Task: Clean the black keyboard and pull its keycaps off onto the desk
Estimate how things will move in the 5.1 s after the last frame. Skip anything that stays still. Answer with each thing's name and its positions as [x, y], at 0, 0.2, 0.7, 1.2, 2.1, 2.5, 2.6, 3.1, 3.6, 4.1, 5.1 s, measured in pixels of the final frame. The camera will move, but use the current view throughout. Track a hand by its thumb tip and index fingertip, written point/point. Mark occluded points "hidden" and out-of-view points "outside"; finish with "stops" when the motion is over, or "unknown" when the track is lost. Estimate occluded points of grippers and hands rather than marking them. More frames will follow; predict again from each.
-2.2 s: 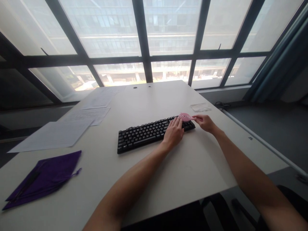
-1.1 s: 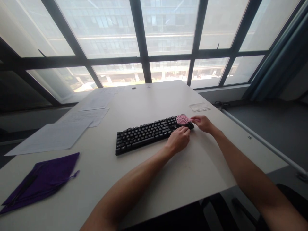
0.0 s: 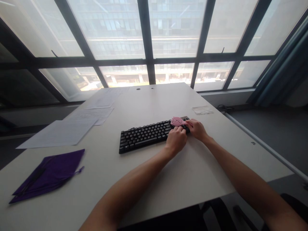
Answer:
pink spiral brush: [179, 122] [181, 120] [178, 120] [181, 127] [190, 121] [191, 119] [188, 119] [193, 122] [190, 118] [165, 127] [165, 122]
left hand: [185, 135]/[185, 134] [188, 138]/[187, 137] [190, 137]/[189, 137] [171, 144]/[176, 137] [172, 144]/[177, 139] [172, 145]/[177, 140] [172, 145]/[177, 139] [172, 145]/[177, 140] [172, 145]/[177, 140] [155, 147]/[161, 140] [153, 147]/[158, 140]
right hand: [186, 122]/[184, 123] [187, 121]/[185, 122] [185, 121]/[183, 122] [187, 125]/[186, 125] [196, 123]/[195, 122] [195, 121]/[195, 121] [193, 121]/[193, 121] [198, 122]/[198, 121] [195, 120]/[195, 120] [172, 126]/[171, 126] [171, 124]/[170, 124]

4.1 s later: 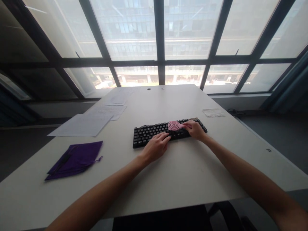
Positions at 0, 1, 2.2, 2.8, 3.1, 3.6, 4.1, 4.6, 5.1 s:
pink spiral brush: [176, 126] [177, 121] [173, 131] [179, 124] [170, 130] [164, 129] [167, 123] [169, 124] [171, 124]
left hand: [167, 144]/[173, 138] [165, 144]/[169, 137] [164, 143]/[171, 134] [164, 143]/[169, 135] [162, 141]/[166, 136] [161, 140]/[166, 132] [161, 140]/[165, 135] [161, 140]/[164, 140] [162, 141]/[163, 143]
right hand: [183, 125]/[182, 125] [182, 123]/[181, 123] [181, 131]/[179, 130] [185, 125]/[184, 125] [179, 130]/[177, 130] [172, 131]/[169, 129] [176, 128]/[171, 125] [177, 129]/[172, 125] [179, 128]/[174, 126]

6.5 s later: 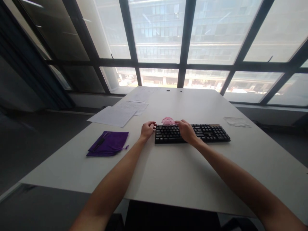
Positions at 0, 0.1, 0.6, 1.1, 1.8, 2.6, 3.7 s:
pink spiral brush: [169, 121] [184, 115] [249, 120] [248, 120] [249, 124] stops
left hand: [153, 125]/[156, 123] [153, 125]/[156, 123] [154, 124]/[156, 123] [154, 124]/[156, 123] [154, 124]/[156, 123] [154, 126]/[158, 124] [104, 141]/[102, 141]
right hand: [178, 124]/[174, 122] [192, 119]/[188, 117] [247, 123]/[248, 123] [248, 124]/[248, 124] [254, 130]/[257, 127] [220, 130]/[218, 127] [221, 129]/[220, 124]

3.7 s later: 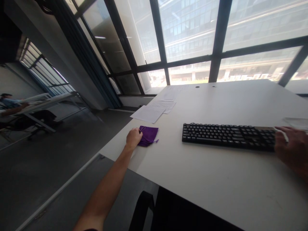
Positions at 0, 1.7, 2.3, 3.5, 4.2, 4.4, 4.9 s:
black keyboard: [227, 137] [228, 135] [241, 150] [251, 156] stops
black wire keycap puller: [140, 132] hidden [303, 143] [220, 121] [197, 125] [195, 127] [195, 128]
left hand: [141, 132]/[140, 132] [183, 127]/[186, 124] [186, 134]/[189, 131] [190, 134]/[193, 133] stops

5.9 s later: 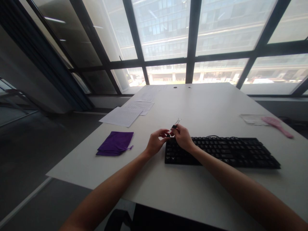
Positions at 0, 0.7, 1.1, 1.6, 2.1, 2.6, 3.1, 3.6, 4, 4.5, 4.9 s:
small black keycap: [168, 135] [166, 133] [156, 125] [165, 114] [165, 114] [165, 114] [165, 114] [165, 114] [162, 113] stops
left hand: [171, 138]/[170, 131] [167, 134]/[168, 132] [160, 126]/[161, 122] [165, 115]/[165, 111] [165, 116]/[164, 110] [166, 130]/[169, 128] [155, 121]/[157, 118] [168, 116]/[164, 111] [164, 114]/[162, 110] stops

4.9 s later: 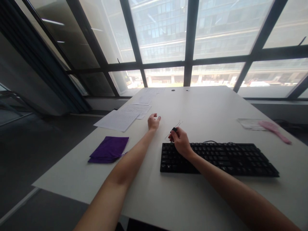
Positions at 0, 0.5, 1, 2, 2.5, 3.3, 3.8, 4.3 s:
black wire keycap puller: [174, 130] [175, 132] [172, 136] [174, 137] [175, 136] [178, 132] stops
small black keycap: hidden hidden hidden hidden hidden [173, 141] [171, 138] [159, 125]
left hand: [160, 117]/[158, 114] [167, 140]/[171, 139] [168, 142]/[172, 142] [174, 145]/[174, 143] [175, 144]/[175, 143] [173, 144]/[174, 140] [171, 140]/[171, 137] [162, 126]/[162, 124]
right hand: [171, 130]/[172, 134] [174, 134]/[175, 138] [172, 138]/[173, 142] [174, 139]/[174, 143] [175, 138]/[174, 142] [176, 134]/[176, 136] stops

